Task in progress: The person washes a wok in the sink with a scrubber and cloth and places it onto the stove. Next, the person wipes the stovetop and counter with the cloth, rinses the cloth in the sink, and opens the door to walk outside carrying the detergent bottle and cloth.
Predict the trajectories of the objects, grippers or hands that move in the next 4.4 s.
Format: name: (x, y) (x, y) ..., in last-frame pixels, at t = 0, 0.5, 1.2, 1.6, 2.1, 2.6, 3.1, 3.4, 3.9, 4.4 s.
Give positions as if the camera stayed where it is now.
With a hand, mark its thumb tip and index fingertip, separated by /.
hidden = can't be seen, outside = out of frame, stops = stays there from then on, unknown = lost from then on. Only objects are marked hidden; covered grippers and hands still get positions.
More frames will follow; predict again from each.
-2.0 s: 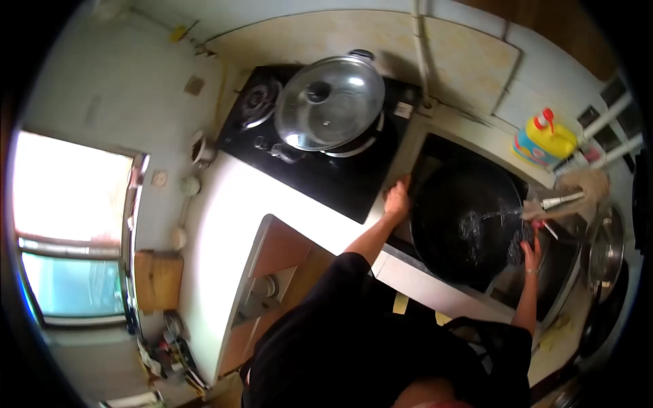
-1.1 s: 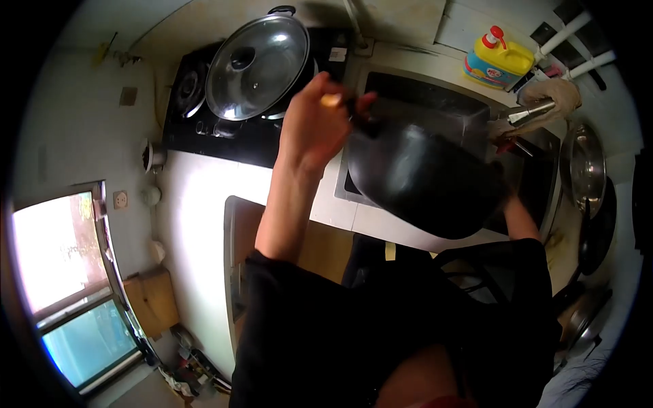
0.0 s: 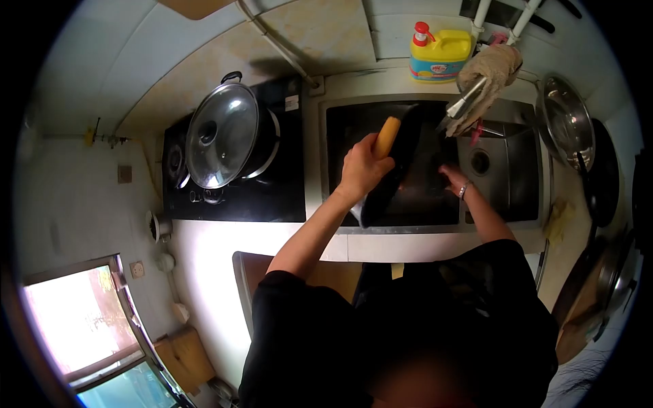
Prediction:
black wok with wooden handles: (400, 168) (413, 164) (403, 172) (392, 162) (390, 169) (393, 152) (395, 167) (401, 164) (405, 165) (382, 152)
steel wool scrubber: (441, 171) (447, 150) (387, 151) (425, 150) (426, 153) (403, 154) (403, 149) (407, 121) (401, 119) (410, 146)
left hand: (388, 161)/(381, 138) (402, 158)/(409, 149) (436, 187)/(440, 182) (448, 188)/(452, 172) (407, 159)/(402, 155) (397, 175)/(400, 161) (386, 182)/(397, 175) (383, 183)/(392, 176) (385, 180)/(396, 170) (354, 171)/(363, 151)
right hand: (439, 166)/(437, 166) (444, 144)/(446, 129) (402, 152)/(392, 133) (433, 160)/(431, 147) (433, 166)/(432, 150) (417, 172)/(414, 148) (408, 170)/(413, 143) (406, 126)/(410, 117) (407, 128)/(407, 124) (412, 158)/(417, 135)

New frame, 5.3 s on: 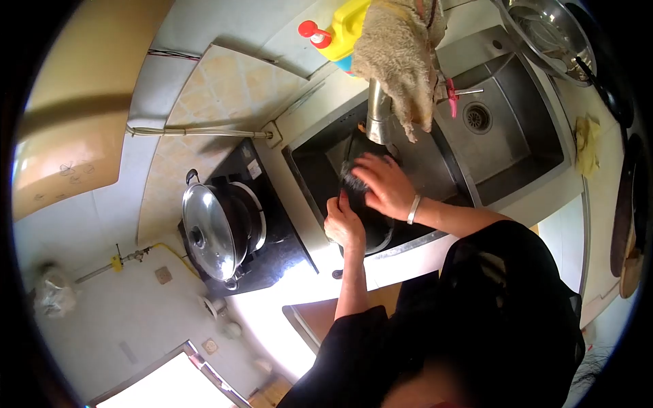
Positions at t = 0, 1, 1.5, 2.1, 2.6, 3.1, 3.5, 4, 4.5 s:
black wok with wooden handles: (367, 199) (347, 195) (344, 199) (341, 199) (341, 197) (342, 198) (343, 196) (330, 185) (383, 201)
left hand: (342, 195)/(343, 202) (296, 219)/(301, 225) (280, 216)/(281, 214) (286, 216)/(291, 217) (286, 215)/(291, 216) (287, 216)/(295, 226) (278, 212)/(282, 234) (255, 252)/(273, 250) (314, 240)/(327, 238)
right hand: (372, 192)/(359, 170) (370, 148)/(368, 142) (395, 144)/(389, 144) (368, 133)/(367, 138) (386, 142)/(378, 145) (384, 154)/(374, 158) (378, 165)/(373, 156) (393, 90)/(391, 77) (390, 105)/(390, 91)

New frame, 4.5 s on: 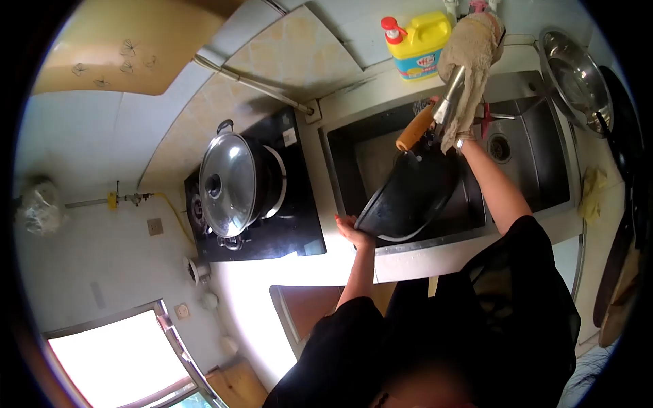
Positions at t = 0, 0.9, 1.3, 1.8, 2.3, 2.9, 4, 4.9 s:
black wok with wooden handles: (410, 194) (383, 183) (394, 180) (392, 188) (390, 185) (425, 184) (432, 179) (407, 189)
steel wool scrubber: hidden (387, 142) (401, 162) (413, 181) (421, 196) (456, 194) (508, 120) (514, 119)
left hand: (333, 218)/(346, 220) (357, 200)/(350, 191) (348, 216)/(340, 199) (337, 221)/(339, 204) (320, 226)/(323, 207) (378, 197)/(377, 184) (417, 202)/(415, 191) (397, 221)/(391, 205)
right hand: (436, 111)/(438, 100) (393, 164)/(396, 136) (433, 117)/(417, 112) (418, 132)/(418, 119) (428, 174)/(412, 176) (468, 174)/(451, 176) (508, 119)/(520, 111) (431, 163)/(433, 166)

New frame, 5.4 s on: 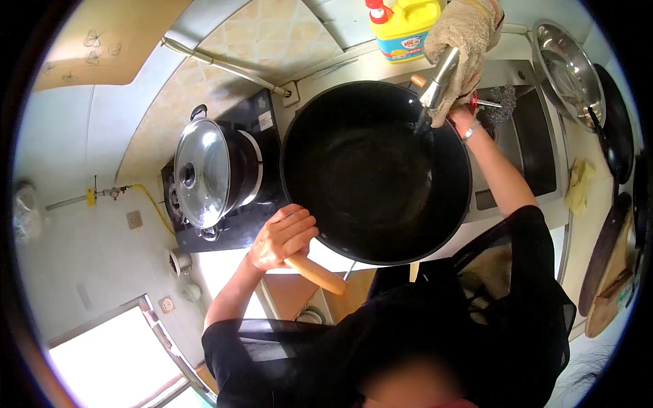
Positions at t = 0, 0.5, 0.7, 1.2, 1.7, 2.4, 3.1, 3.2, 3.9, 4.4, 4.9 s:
black wok with wooden handles: (375, 173) (381, 178) (390, 182) (394, 186) (392, 176) (350, 160) (354, 209) (353, 214) (318, 210) (300, 236) (426, 252)
left hand: (307, 237)/(312, 229) (309, 230)/(296, 218) (311, 224)/(301, 213) (312, 236)/(307, 206) (311, 205)/(297, 191) (322, 278)/(252, 178) (233, 240)/(212, 177) (235, 253)/(209, 185) (238, 312)/(202, 223) outside/(246, 367) (322, 321)/(305, 279)
right hand: (431, 105)/(428, 95) (459, 107)/(457, 96) (469, 123)/(468, 114) (470, 141)/(473, 133) (466, 145)/(467, 142) (371, 152)/(364, 140) (457, 93)/(467, 95) (458, 86)/(469, 92) (391, 188)/(402, 181) (350, 202)/(363, 183) (500, 208)/(510, 187)

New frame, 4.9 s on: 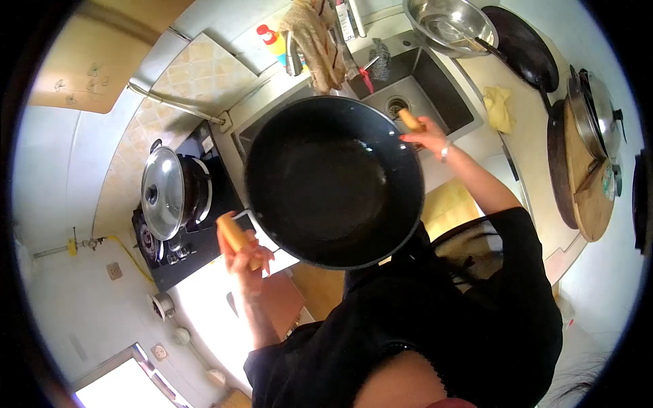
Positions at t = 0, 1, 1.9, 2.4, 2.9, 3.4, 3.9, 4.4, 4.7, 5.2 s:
black wok with wooden handles: (335, 182) (399, 155) (388, 161) stops
yellow cloth: (498, 108) (497, 105) (360, 170) (315, 202) (316, 214) (325, 184) (380, 104) (410, 125) (379, 147) (404, 159)
left hand: (250, 245)/(233, 215) (331, 202)/(321, 193) (308, 202)/(324, 194) (303, 214)/(316, 194) (300, 213)/(318, 198) (316, 202)/(327, 196) (315, 201)/(328, 203) stops
right hand: (403, 138)/(412, 123) (495, 112)/(503, 111) (363, 166)/(365, 151) (327, 227)/(319, 220) (331, 219)/(326, 211) (351, 200)/(335, 199) (391, 97)/(383, 88) (412, 125)/(406, 109) (373, 167)/(363, 151) (410, 147)/(397, 138)

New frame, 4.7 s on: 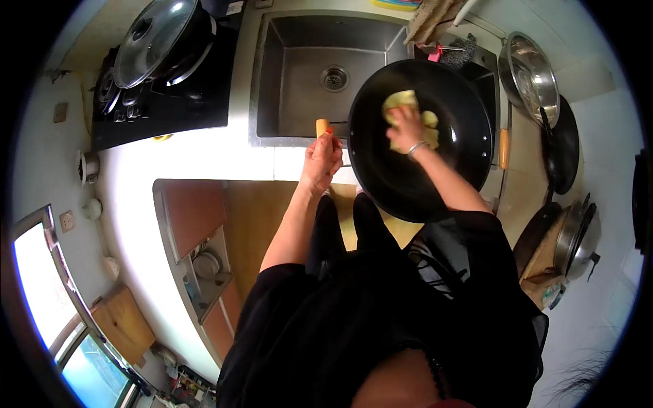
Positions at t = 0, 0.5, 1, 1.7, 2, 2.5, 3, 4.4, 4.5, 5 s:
black wok with wooden handles: (420, 141) (421, 141) (424, 140) (421, 138) (420, 140) (422, 138) (423, 140) (431, 150) stops
yellow cloth: (410, 120) (429, 148) (419, 145) (370, 109) (378, 199) (480, 97) (445, 172) (316, 126) (323, 132) (404, 190)
left hand: (327, 133)/(337, 145) (327, 133)/(335, 139) (327, 132)/(334, 132) (328, 131)/(335, 131) (327, 133)/(334, 133) (328, 130)/(334, 140) (325, 126)/(332, 134) (283, 138)/(317, 120) (287, 138)/(322, 123) (323, 143)/(299, 126)
right hand: (389, 133)/(390, 112) (441, 143)/(434, 126) (415, 164)/(412, 148) (368, 103)/(379, 87) (370, 206)/(369, 178) (472, 114)/(468, 110) (432, 186)/(436, 169) (327, 147)/(315, 129) (328, 160)/(317, 145) (415, 197)/(404, 171)

